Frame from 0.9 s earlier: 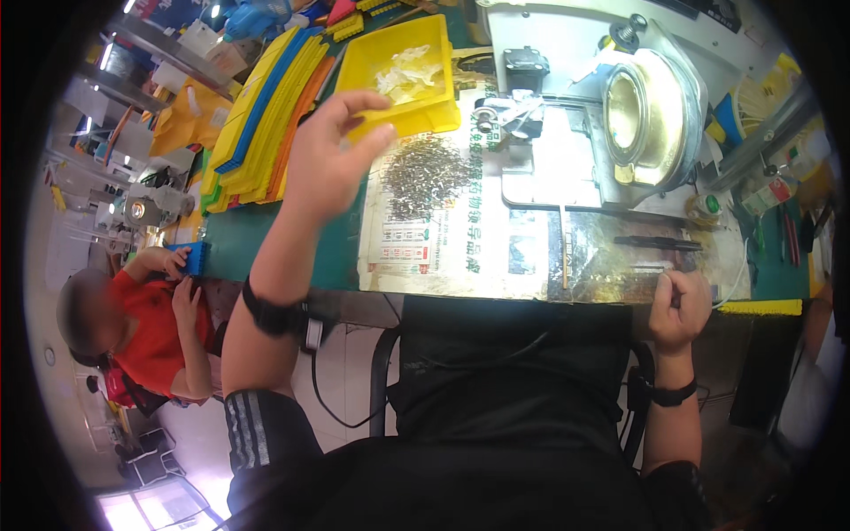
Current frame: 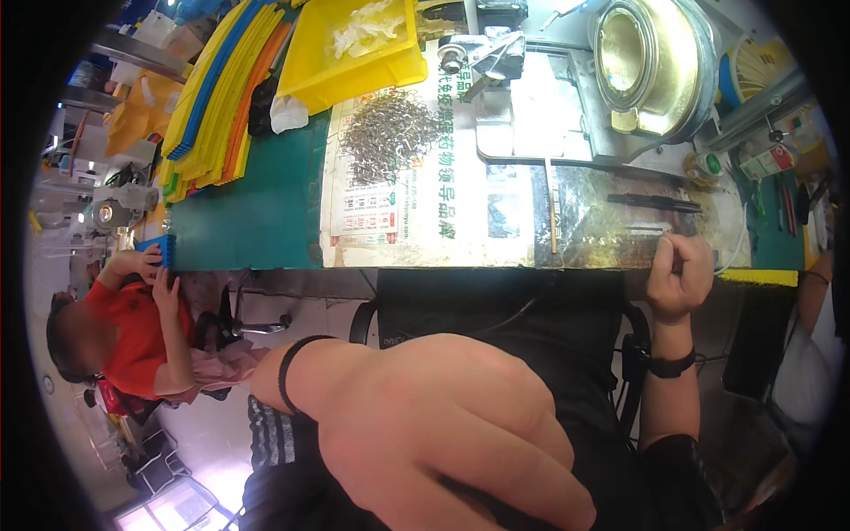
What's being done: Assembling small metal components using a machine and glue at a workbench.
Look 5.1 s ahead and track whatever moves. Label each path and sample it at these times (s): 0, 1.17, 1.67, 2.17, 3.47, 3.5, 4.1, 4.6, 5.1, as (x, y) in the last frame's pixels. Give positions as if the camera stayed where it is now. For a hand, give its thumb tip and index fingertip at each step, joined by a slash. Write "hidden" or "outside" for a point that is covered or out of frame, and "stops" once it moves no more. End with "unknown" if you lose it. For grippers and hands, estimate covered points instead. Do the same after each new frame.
left hand: outside outside outside (528, 503)/(627, 419) (572, 495)/(652, 490) (573, 491)/(648, 484) (508, 259)/(524, 214) (474, 228)/(482, 201) (479, 226)/(485, 212)
right hand: (667, 238)/(668, 239) (665, 237)/(668, 238) (665, 235)/(668, 239) (664, 236)/(667, 241) (661, 240)/(667, 245) (661, 241)/(667, 246) (658, 241)/(664, 246) (654, 236)/(659, 246) (645, 253)/(654, 253)

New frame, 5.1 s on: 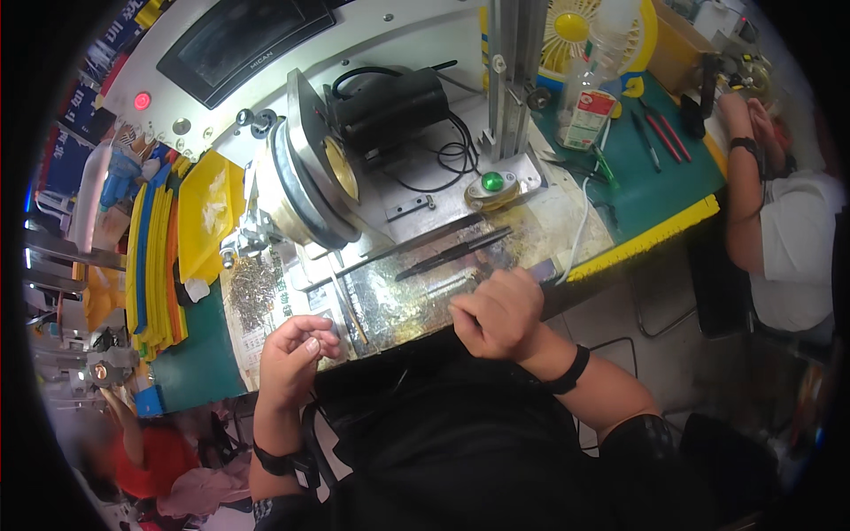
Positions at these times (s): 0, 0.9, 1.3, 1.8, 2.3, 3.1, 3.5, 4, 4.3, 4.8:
small metal component: hidden hidden hidden hidden (266, 226) (262, 229) (282, 212) (260, 250) (262, 236) (267, 215)
left hand: (314, 340)/(324, 324) (334, 348)/(343, 328) (328, 370)/(338, 358) (254, 281)/(252, 254) (282, 252)/(288, 257) (281, 260)/(284, 263) (248, 204)/(270, 195) (266, 273)/(260, 275) (333, 419)/(343, 396) (264, 270)/(257, 266)
right hand: (462, 302)/(463, 301) (475, 282)/(474, 285) (480, 279)/(482, 281) (278, 331)/(276, 292) (272, 217)/(275, 220) (269, 223)/(262, 224) (291, 210)/(289, 217) (270, 237)/(267, 253) (340, 380)/(340, 382) (270, 220)/(275, 225)

